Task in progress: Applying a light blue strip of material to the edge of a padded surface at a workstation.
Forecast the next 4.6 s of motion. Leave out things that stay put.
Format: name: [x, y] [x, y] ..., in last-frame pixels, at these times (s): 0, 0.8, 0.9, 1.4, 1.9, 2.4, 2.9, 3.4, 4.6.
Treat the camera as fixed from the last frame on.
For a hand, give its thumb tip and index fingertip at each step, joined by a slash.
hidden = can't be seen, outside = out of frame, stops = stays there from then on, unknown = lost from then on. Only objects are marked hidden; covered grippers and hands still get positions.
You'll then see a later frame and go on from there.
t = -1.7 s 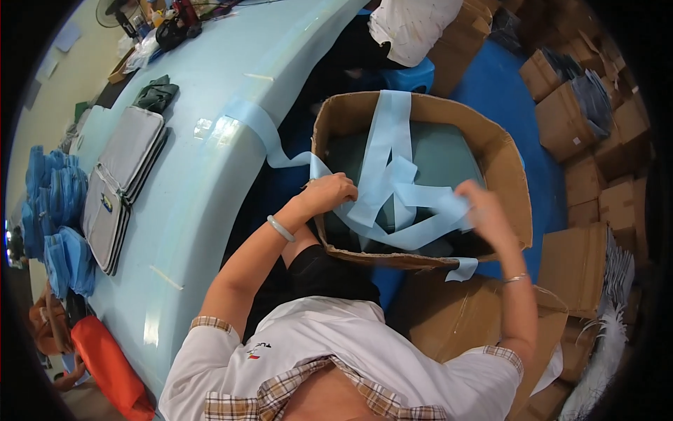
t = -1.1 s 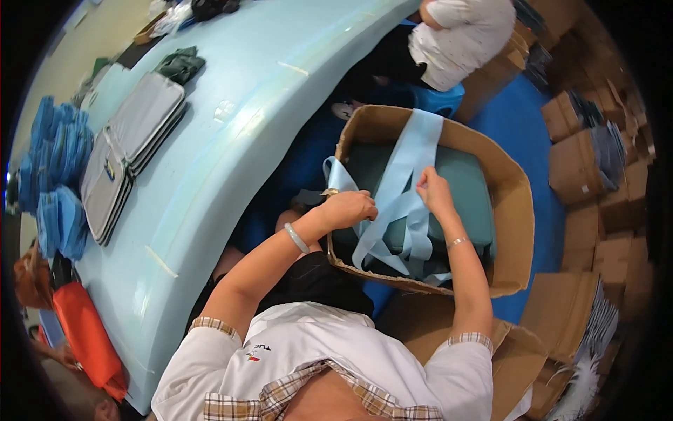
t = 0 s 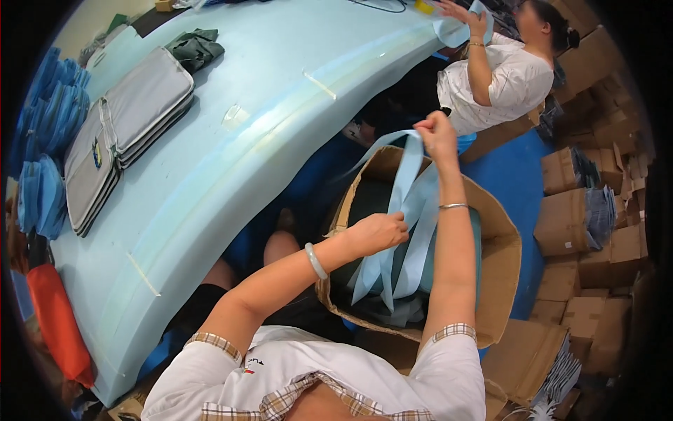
light blue fabric strip: [405, 184] [389, 253] stops
light blue fabric strip: [454, 32] [454, 32] [454, 32] [390, 131] [319, 157] [274, 186] [229, 216] [101, 264] [154, 222]
thin pen refill with blue tip: hidden [486, 208] [476, 206] [426, 220] [342, 223] [301, 252] [252, 260] [136, 307] [186, 180]
left hand: [391, 240]/[392, 238] [379, 164]/[348, 121] [397, 166]/[380, 125] [345, 192]/[354, 202] [286, 249]/[295, 265] [241, 316]/[251, 288] [199, 351]/[189, 329] [126, 358]/[124, 350] [102, 341]/[102, 335]
right hand: [419, 124]/[425, 123] [476, 169]/[485, 181] [464, 170]/[473, 182] [406, 169]/[423, 181] [311, 194]/[338, 192] [267, 207]/[280, 215] [216, 224]/[217, 226] [114, 283]/[114, 297] [165, 178]/[173, 180]

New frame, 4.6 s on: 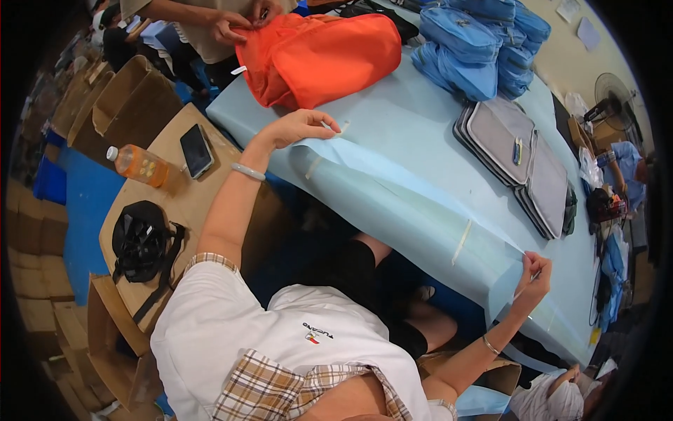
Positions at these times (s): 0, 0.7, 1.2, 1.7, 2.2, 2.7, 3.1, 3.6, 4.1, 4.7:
light blue fabric strip: [494, 240] [478, 247] [468, 246] [475, 252] [481, 250] [473, 251] [473, 255] [492, 258] [490, 255] [475, 241]
thin pen refill with blue tip: [533, 279] hidden hidden hidden [516, 295] [504, 303] [502, 309] [499, 312] [513, 292] hidden
left hand: [332, 135]/[335, 134] [323, 116]/[322, 121] [320, 120]/[316, 127] [328, 125]/[322, 133] [324, 125]/[327, 128] [326, 149]/[325, 151] [327, 154]/[325, 157] [304, 145]/[305, 146] [312, 137]/[303, 147] [288, 127]/[278, 116]
right hand: [529, 256]/[532, 268] [498, 261]/[508, 266] [493, 263]/[503, 267] [497, 268]/[509, 271] [502, 283]/[514, 283] [504, 296]/[507, 300] [506, 297]/[509, 302] [506, 296]/[508, 300] [509, 271]/[517, 279] [484, 238]/[497, 239]

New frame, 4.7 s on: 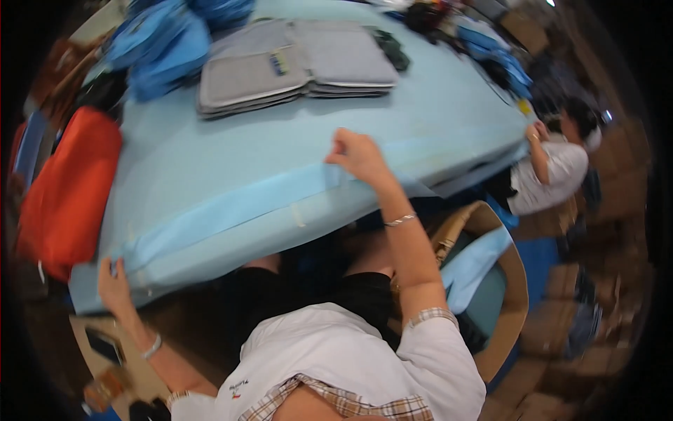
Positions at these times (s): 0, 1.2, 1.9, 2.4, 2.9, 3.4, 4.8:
light blue fabric strip: [310, 181] [348, 150] [365, 155] [365, 162] [323, 184] [302, 186] [328, 171]
thin pen refill with blue tip: hidden [289, 163] [307, 166] [316, 172] [366, 198] [370, 184] [363, 177]
left hand: [118, 258]/[107, 257] [89, 273]/[82, 270] [71, 278]/[70, 268] [85, 265]/[82, 257] [114, 264]/[104, 251] [125, 248]/[114, 239] [121, 252]/[121, 238]
right hand: [326, 159]/[338, 148] [273, 160]/[285, 145] [301, 161]/[305, 156] [317, 193]/[318, 191] [357, 185]/[355, 181] [362, 174]/[355, 159] [358, 167]/[364, 168]

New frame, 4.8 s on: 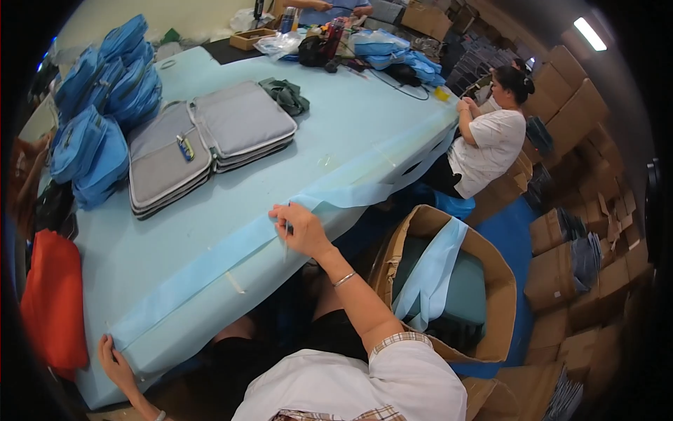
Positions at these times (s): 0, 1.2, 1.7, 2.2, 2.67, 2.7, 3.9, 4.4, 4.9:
light blue fabric strip: [258, 234] [250, 239] [249, 242] [248, 243] [253, 241] [251, 242] [242, 252] [267, 227] [310, 194]
thin pen refill with blue tip: [287, 229] [283, 229] [297, 234] [301, 228] [305, 225] [303, 224] [306, 221] [293, 228] [286, 223]
left hand: [111, 350]/[107, 337] [109, 350]/[105, 338] [112, 351]/[109, 340] [113, 352]/[110, 340] [122, 325]/[111, 312] [127, 320]/[115, 307] [165, 322]/[170, 331] [141, 309]/[141, 306] [130, 310]/[124, 302]
right hand: [280, 222]/[285, 221] [280, 220]/[276, 214] [287, 220]/[281, 213] [291, 217]/[292, 217] [295, 216]/[285, 209] [295, 216]/[285, 209] [296, 212]/[298, 213] [290, 217]/[288, 214] [284, 218]/[283, 213]

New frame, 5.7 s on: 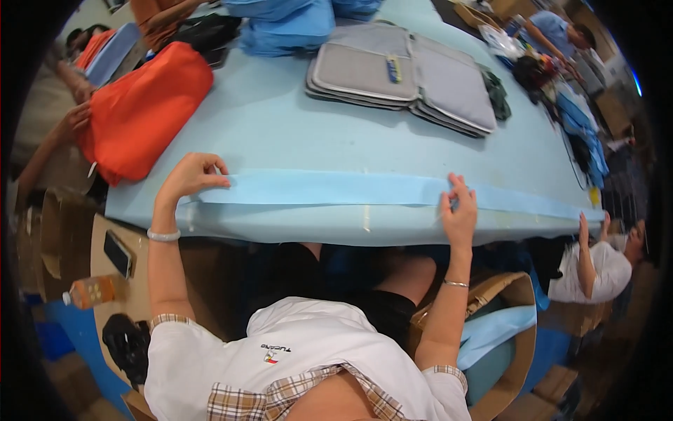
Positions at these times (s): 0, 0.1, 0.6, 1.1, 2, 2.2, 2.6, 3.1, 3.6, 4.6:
light blue fabric strip: [405, 191] [402, 188] [383, 191] [411, 191] [413, 192] [404, 189] [375, 187] [369, 187] [369, 188] [383, 188]
thin pen refill with blue tip: [452, 206] [453, 204] [457, 203] [458, 206] [461, 213] [447, 210] [415, 219] [417, 218] [419, 217] [407, 222]
left hand: [225, 182]/[218, 175] [211, 186]/[208, 179] [188, 182]/[186, 174] [178, 168]/[178, 153] [326, 211]/[332, 183] [322, 211]/[328, 182] [334, 213]/[339, 184] [265, 203]/[261, 174] [241, 198]/[237, 171] [353, 226]/[362, 190]
right hand: [444, 196]/[450, 175] [446, 194]/[451, 174] [453, 192]/[456, 173] [445, 198]/[450, 179] [456, 200]/[464, 182] [445, 195]/[451, 176] [406, 201]/[408, 194] unknown

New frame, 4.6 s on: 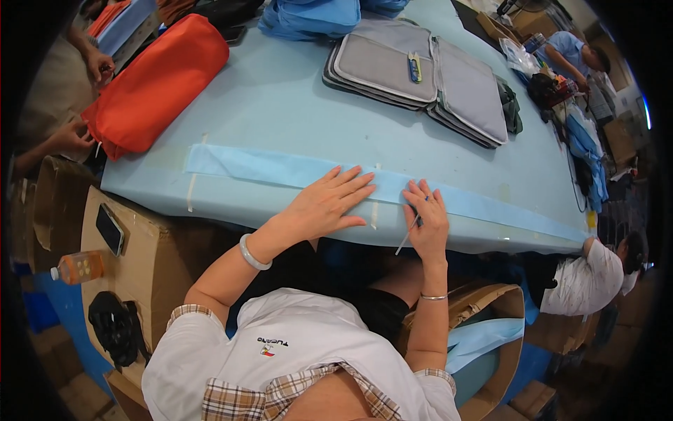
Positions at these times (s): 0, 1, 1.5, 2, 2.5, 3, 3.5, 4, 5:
light blue fabric strip: [394, 187] [463, 206] [461, 205] [465, 204] [464, 205] [416, 194] [391, 194] [388, 196] hidden
thin pen refill with blue tip: [413, 224] [402, 226] [400, 225] [420, 227] [439, 239] [472, 220] [407, 179] [406, 182] [401, 180]
right hand: [408, 206]/[408, 194] [400, 211]/[402, 199] [397, 208]/[400, 196] [416, 213]/[420, 201] [441, 219]/[442, 200] [450, 196]/[446, 182] [395, 175]/[397, 173] stops

